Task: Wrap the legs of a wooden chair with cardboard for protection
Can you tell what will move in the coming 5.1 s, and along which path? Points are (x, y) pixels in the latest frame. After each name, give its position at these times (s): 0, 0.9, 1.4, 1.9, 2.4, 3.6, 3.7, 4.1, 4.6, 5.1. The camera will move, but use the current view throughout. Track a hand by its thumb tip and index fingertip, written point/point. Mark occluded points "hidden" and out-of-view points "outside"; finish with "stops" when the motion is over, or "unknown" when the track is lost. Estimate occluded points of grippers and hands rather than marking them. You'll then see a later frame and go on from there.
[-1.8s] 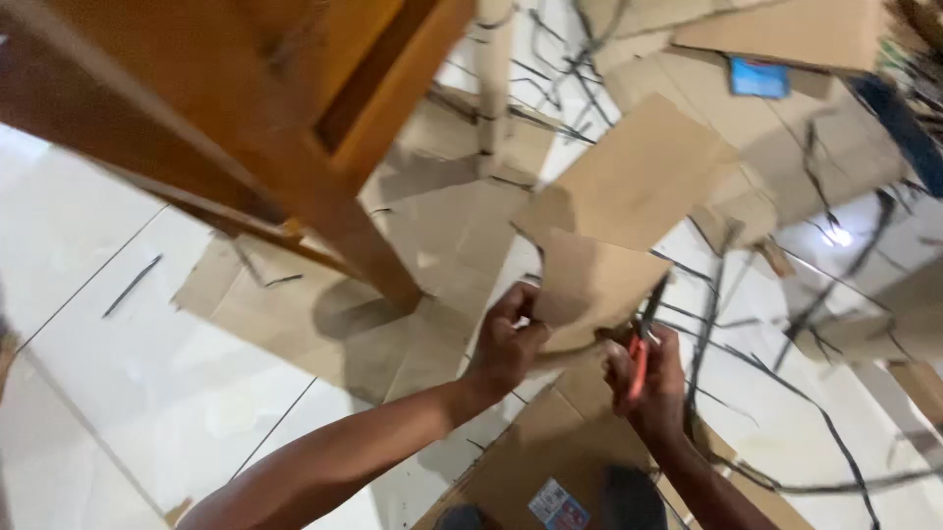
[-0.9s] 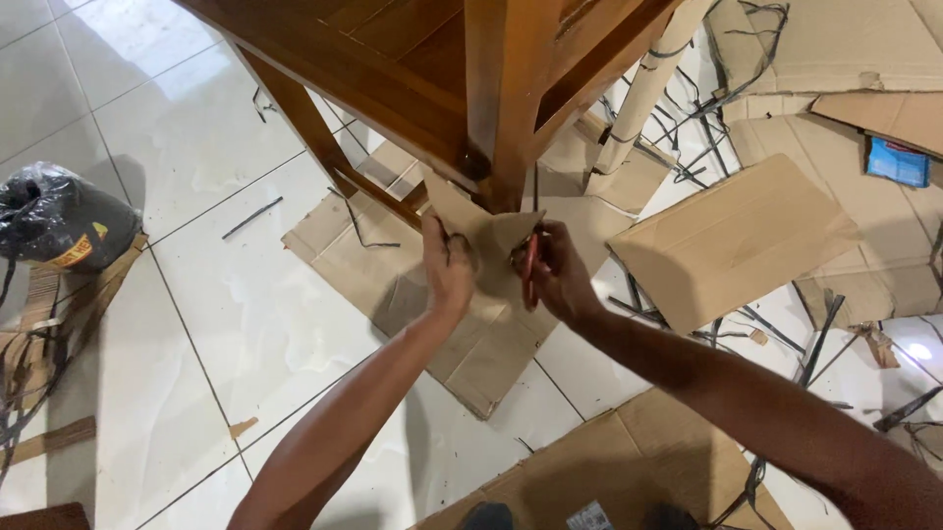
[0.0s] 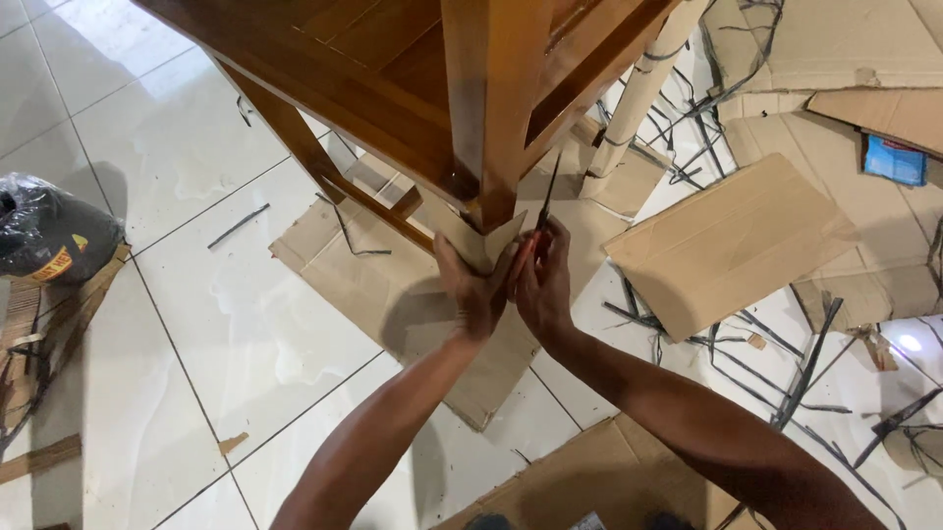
small cardboard piece: (476, 243) (492, 240) (493, 243) (493, 247) (479, 249) (490, 248) (491, 250) (498, 244) (493, 240) (497, 248)
red-handled scissors: (538, 230) (525, 263) (573, 375) (566, 392) stops
left hand: (525, 245)/(456, 220) (518, 248)/(500, 229) (520, 247)/(495, 228) (523, 246)/(484, 222) (487, 262)/(461, 217) (465, 245)/(485, 210) (469, 249)/(489, 220) (471, 217)/(476, 184) (467, 201)/(475, 192) (463, 204)/(491, 230)
right hand: (529, 246)/(538, 218) (520, 275)/(521, 260) (570, 403)/(571, 393) (548, 388)/(550, 351) (477, 275)/(502, 231) (472, 282)/(510, 227) (477, 282)/(512, 230) (473, 265)/(489, 239) (471, 271)/(484, 241) (473, 296)/(495, 267)

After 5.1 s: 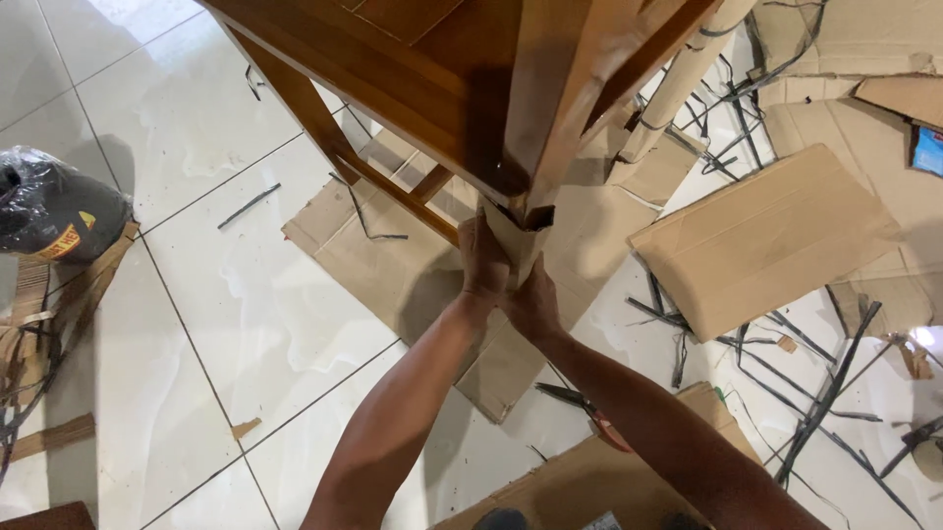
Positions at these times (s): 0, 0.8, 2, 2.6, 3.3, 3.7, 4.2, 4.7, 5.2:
small cardboard piece: (517, 244) (521, 254) (514, 239) (506, 241) (503, 248) (507, 247) (492, 245) (493, 248) (535, 259)
left hand: (482, 197)/(512, 226) (510, 246)/(493, 210) (480, 214)/(509, 231) (489, 247)/(501, 249) (477, 242)/(476, 229) (460, 252)/(469, 248) (481, 261)/(468, 235) (431, 231)/(440, 199) (550, 244)/(536, 207)
right hand: (490, 294)/(514, 263) (484, 301)/(496, 270) (481, 247)/(515, 202) (484, 237)/(510, 207) (481, 247)/(507, 208) (477, 243)/(508, 202) (467, 244)/(512, 206) (464, 264)/(507, 213) (548, 296)/(562, 254)

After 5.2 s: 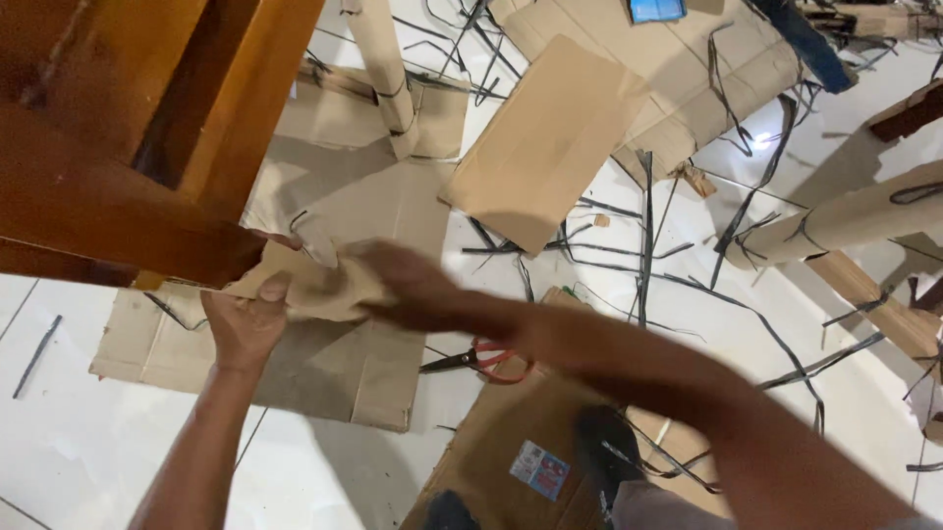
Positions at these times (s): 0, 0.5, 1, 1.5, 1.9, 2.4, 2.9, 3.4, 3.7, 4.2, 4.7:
small cardboard piece: (306, 283) (299, 284) (296, 290) (309, 286) (270, 307) (259, 308) (246, 316) (258, 306) (257, 311) (236, 317) (236, 317)
black plastic tie string: hidden (571, 228) (584, 184) (461, 124) (424, 217) (377, 335) (244, 313) (283, 339) (275, 332) (281, 344) (277, 341)
left hand: (310, 262)/(279, 232) (260, 294)/(231, 296) (226, 297)/(200, 280) (246, 294)/(245, 272) (213, 285)/(241, 247) (218, 270)/(253, 286) (203, 314)/(226, 318) (225, 311)/(246, 324) (220, 308)/(250, 321) (234, 314)/(254, 327) (257, 309)/(272, 325)
right hand: (350, 305)/(344, 259) (576, 234)/(573, 224) (615, 171)/(606, 171) (516, 136)/(510, 130) (287, 256)/(257, 246) (255, 311)/(245, 248) (252, 314)/(257, 258) (265, 311)/(267, 250) (255, 317)/(268, 255) (304, 302)/(302, 284) (310, 351)/(298, 354)

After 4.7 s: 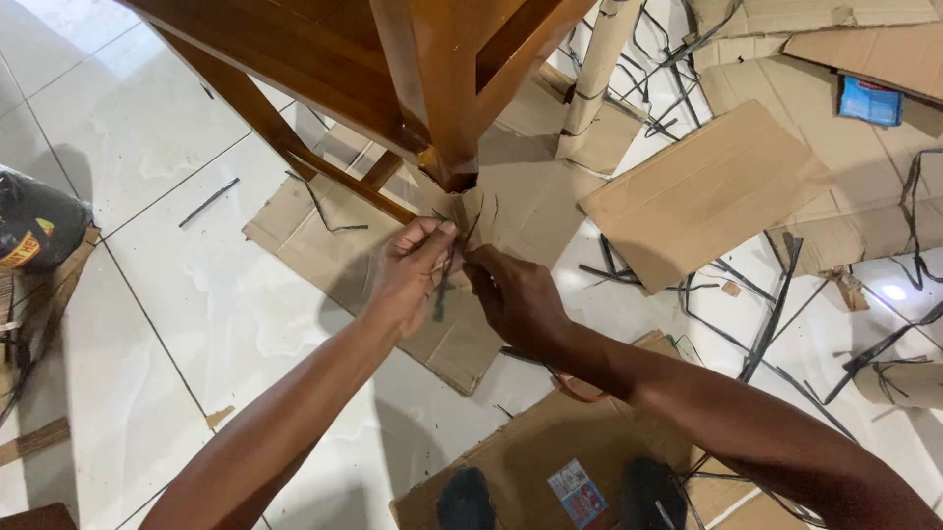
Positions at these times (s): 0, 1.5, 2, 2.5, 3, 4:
black plastic tie string: (454, 253) (463, 227) (467, 231) (449, 235) (456, 216) (441, 225)
right hand: (475, 273)/(467, 270) (493, 236)/(484, 236) (483, 241)/(474, 233) (479, 231)/(478, 229) (481, 224)/(491, 234) (468, 237)/(463, 229)

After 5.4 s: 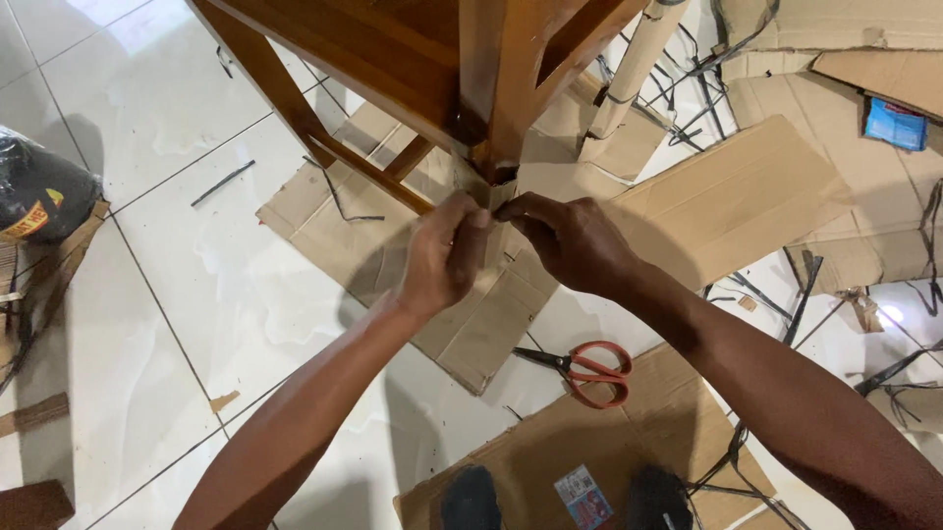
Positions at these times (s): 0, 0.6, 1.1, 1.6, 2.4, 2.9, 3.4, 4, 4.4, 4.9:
black plastic tie string: (494, 218) (495, 220) (488, 211) (472, 205) (467, 208) (468, 208) (472, 206) (485, 224) (483, 231) (479, 234)
left hand: (484, 211)/(485, 230) (493, 216)/(473, 229) (481, 214)/(470, 222) (454, 209)/(441, 186) (453, 209)/(393, 150) (470, 214)/(460, 216) (472, 205)/(457, 192) (474, 210)/(449, 158) (474, 209)/(443, 152) (473, 222)/(453, 162)
right hand: (516, 216)/(504, 215) (520, 235)/(504, 232) (520, 234)/(501, 221) (511, 235)/(495, 223) (510, 243)/(491, 225) (514, 242)/(495, 224) (519, 238)/(500, 225) (510, 241)/(487, 223) (497, 236)/(497, 236) (486, 247)/(489, 247)

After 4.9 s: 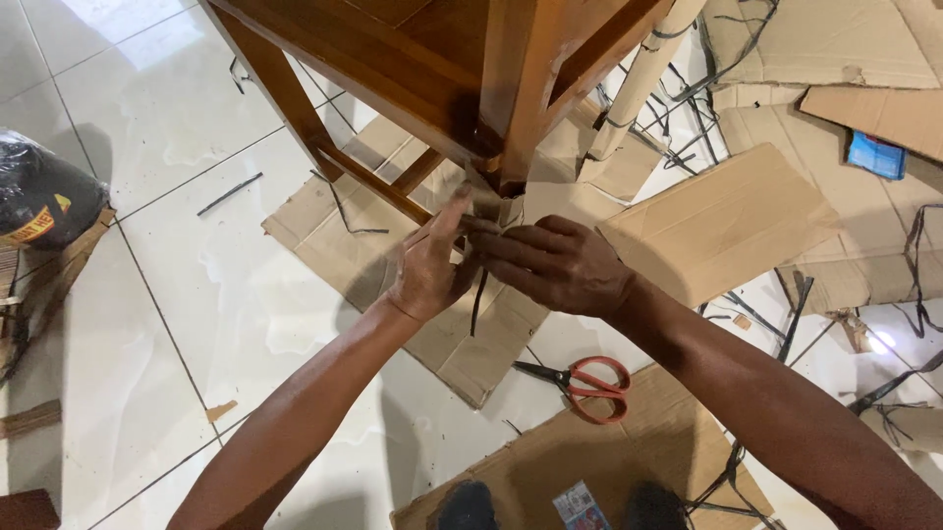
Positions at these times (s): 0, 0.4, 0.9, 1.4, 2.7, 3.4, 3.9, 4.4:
black plastic tie string: (485, 250) (488, 242) (489, 224) (486, 224) (500, 228) (506, 229) (513, 215) (513, 215)
left hand: (478, 240)/(463, 181) (481, 237)/(462, 175) (480, 233)/(456, 184) (479, 234)/(468, 215) (478, 236)/(483, 244) (486, 232)/(488, 231) (507, 259)/(520, 250) (541, 313)/(561, 296)
right hand: (493, 263)/(495, 263) (498, 248)/(500, 252) (510, 231)/(501, 229) (497, 240)/(493, 239) (528, 250)/(524, 250) (537, 258)/(534, 261) (614, 267)/(617, 272) (676, 324)/(675, 319)

